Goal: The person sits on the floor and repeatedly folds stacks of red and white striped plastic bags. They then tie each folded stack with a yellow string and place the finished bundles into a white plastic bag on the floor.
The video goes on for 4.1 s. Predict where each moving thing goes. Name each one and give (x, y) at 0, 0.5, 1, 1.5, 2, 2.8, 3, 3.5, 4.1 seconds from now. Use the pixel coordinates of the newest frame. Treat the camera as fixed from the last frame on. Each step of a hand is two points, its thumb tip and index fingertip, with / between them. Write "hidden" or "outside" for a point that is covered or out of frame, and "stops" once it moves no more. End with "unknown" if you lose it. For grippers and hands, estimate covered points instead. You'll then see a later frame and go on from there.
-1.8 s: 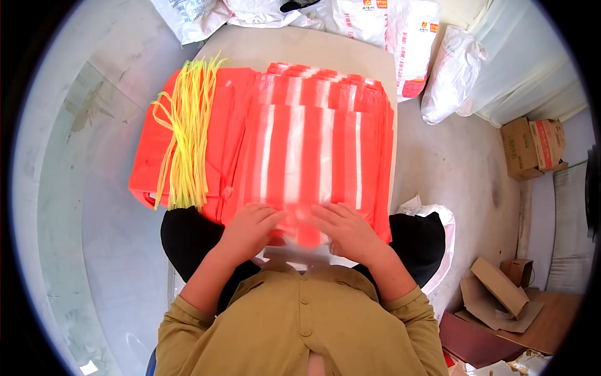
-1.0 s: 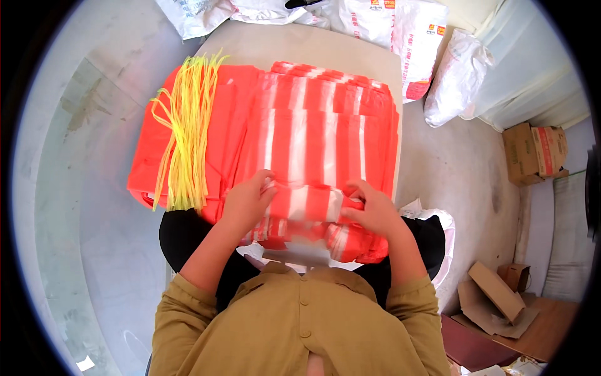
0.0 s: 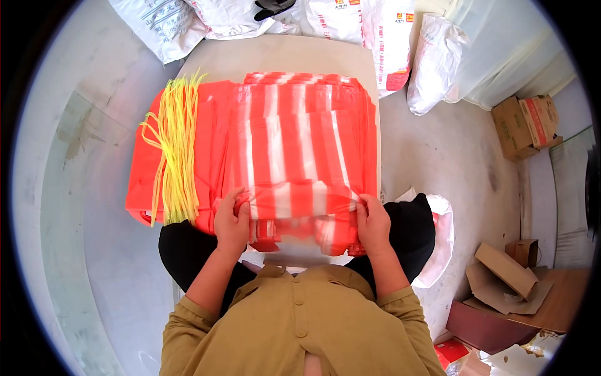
folded stack of red and white striped plastic bags: (297, 167) (297, 165) (297, 165) (297, 166) (290, 169) (289, 169) (287, 171) (289, 171) (291, 186)
left hand: (244, 204)/(242, 189) (242, 201)/(240, 189) (242, 200)/(241, 190) (239, 200)/(238, 190) (241, 199)/(240, 192) (252, 207)/(247, 196) (254, 204)/(247, 195) (276, 221)/(281, 194) (272, 235)/(284, 221)
right hand: (358, 205)/(363, 198) (363, 203)/(367, 191) (354, 205)/(362, 195) (364, 207)/(369, 195) (314, 189)/(310, 182) (298, 191)/(302, 184) (303, 209)/(302, 196) (316, 216)/(301, 196) (297, 198)/(290, 183)

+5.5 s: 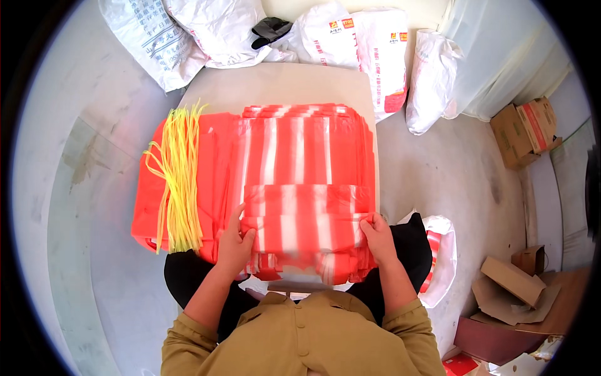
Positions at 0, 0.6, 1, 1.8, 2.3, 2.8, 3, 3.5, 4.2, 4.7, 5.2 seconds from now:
folded stack of red and white striped plastic bags: (305, 220) (297, 222) (297, 223) (296, 220) (299, 224) (301, 212) (302, 209) (311, 207) (316, 218) stops
left hand: (252, 232)/(244, 206) (241, 229)/(242, 218) (261, 247)/(248, 225) (264, 249)/(263, 223) (246, 241)/(249, 230) (286, 226)/(291, 202) (283, 223)/(290, 198) (272, 225)/(278, 208) (309, 257)/(294, 223) (315, 267)/(302, 229) (307, 273)/(308, 242)
right hand: (362, 222)/(359, 218) (356, 222)/(352, 217) (349, 244)/(347, 220) (353, 240)/(339, 225) (362, 234)/(355, 224) (312, 227)/(302, 205) (314, 221)/(304, 200) (357, 206)/(350, 192) (324, 232)/(332, 205) (307, 231)/(309, 206) (316, 187)/(315, 173)

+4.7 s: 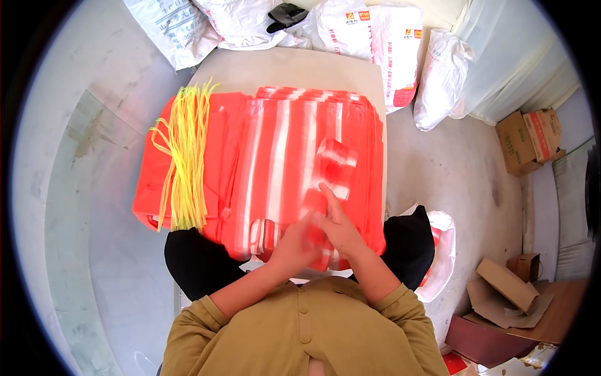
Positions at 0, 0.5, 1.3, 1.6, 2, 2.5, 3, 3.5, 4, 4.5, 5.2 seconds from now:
folded stack of red and white striped plastic bags: (325, 199) (325, 202) (326, 204) (331, 203) (332, 205) (336, 209) (342, 209) (346, 211) (357, 211) (335, 203) (324, 195)
yellow string: hidden hidden hidden hidden hidden hidden (178, 186) (194, 184) (234, 194) (244, 188) (257, 164)
left hand: (320, 250)/(309, 212) (311, 256)/(315, 225) (305, 252)/(310, 227) (316, 254)/(316, 225) (315, 271)/(327, 246) (215, 208)/(207, 199) (187, 200)/(178, 192) (214, 198)/(219, 198) (303, 198)/(312, 200) (324, 193)/(329, 190) (320, 201)/(304, 170)
right hand: (315, 214)/(317, 189) (325, 171)/(325, 158) (322, 188)/(324, 164) (334, 209)/(356, 181) (331, 214)/(355, 179) (334, 216)/(359, 181) (341, 215)/(364, 182) (348, 216)/(369, 184) (361, 217)/(382, 179) (340, 206)/(356, 177) (350, 201)/(351, 195)

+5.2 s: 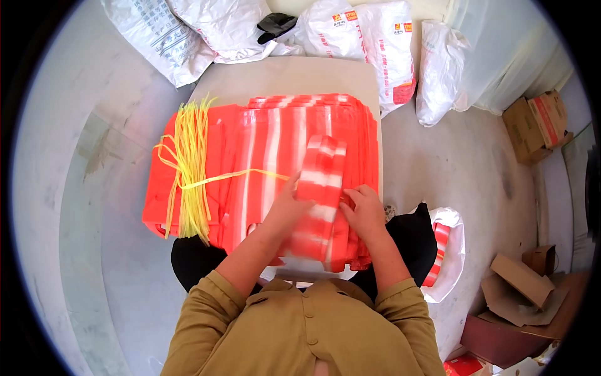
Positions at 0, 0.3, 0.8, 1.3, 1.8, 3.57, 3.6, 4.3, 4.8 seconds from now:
folded stack of red and white striped plastic bags: (316, 197) (320, 197) (329, 195) stops
yellow string: (252, 171) (256, 178) (281, 196) (302, 193) (356, 195) (332, 191) (333, 191) (338, 193) (324, 191)
left hand: (314, 203)/(298, 174) (316, 201)/(302, 173) (323, 198)/(311, 173) (281, 192)/(280, 186) (312, 195)/(318, 190) (337, 193)/(337, 191) (338, 193)/(338, 191) (335, 191)/(334, 190) (309, 178)/(307, 183)
right hand: (345, 202)/(346, 196) (349, 201)/(350, 198) (366, 204)/(368, 198) (404, 203)/(406, 204) (394, 192)/(395, 186) (343, 203)/(342, 193) (345, 203)/(344, 194) (352, 203)/(352, 198) (365, 205)/(365, 209)

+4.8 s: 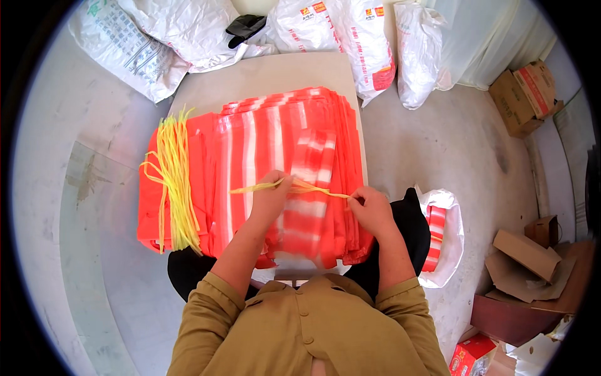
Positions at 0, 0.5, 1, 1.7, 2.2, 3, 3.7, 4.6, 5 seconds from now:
folded stack of red and white striped plastic bags: (309, 193) (316, 196) (316, 197) (315, 200) (315, 200) (311, 200) (291, 211) (312, 227) (323, 230)
yellow string: (308, 188) (306, 192) (339, 214) (326, 188) (325, 198) (321, 199) (285, 208) (310, 226) (320, 233)
left hand: (291, 176)/(291, 182) (294, 185)/(296, 190) (327, 208)/(333, 198) (322, 200)/(317, 198) (317, 205)/(315, 201) (303, 185)/(302, 181) (284, 216)/(291, 204) (305, 230)/(311, 222) (315, 238)/(319, 228)
right hand: (352, 198)/(353, 201) (332, 190)/(333, 195) (323, 205)/(323, 200) (328, 204)/(326, 197) (328, 206)/(325, 199) (332, 213)/(332, 210) (310, 219)/(308, 192) (328, 245)/(335, 221) (334, 217)/(332, 216)

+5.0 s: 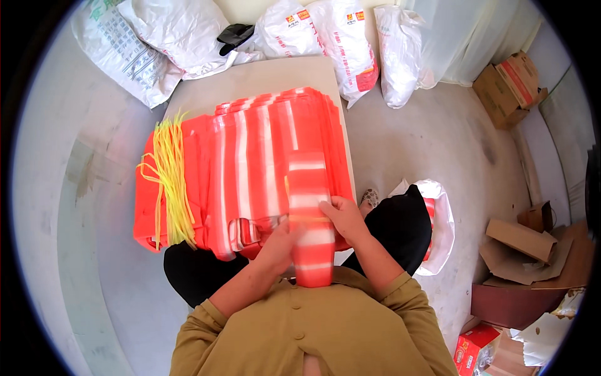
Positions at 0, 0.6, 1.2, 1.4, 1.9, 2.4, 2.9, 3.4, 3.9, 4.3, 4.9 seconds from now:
folded stack of red and white striped plastic bags: (311, 217) (361, 215) (421, 232) (419, 231) (421, 229) (419, 234) (419, 234) hidden hidden hidden hidden
yellow string: (308, 219) (357, 207) (421, 230) (420, 230) (421, 229) (420, 234) (420, 234) hidden hidden hidden hidden
left hand: (304, 224)/(307, 215) (316, 233)/(321, 213) (262, 204)/(258, 189) (258, 203)/(256, 190) (259, 202)/(256, 190) (270, 212)/(266, 192) (271, 224)/(269, 203) (232, 218)/(237, 195) (241, 198)/(241, 169) (247, 202)/(246, 172) (250, 206)/(247, 173)
right hand: (320, 204)/(320, 205) (385, 239)/(375, 207) (421, 257)/(425, 253) (422, 259)/(426, 256) (410, 257)/(418, 251) (394, 258)/(398, 258) (393, 270)/(394, 268) (401, 190)/(404, 171) (301, 177)/(296, 154) (282, 227)/(265, 207) (282, 221)/(269, 210)

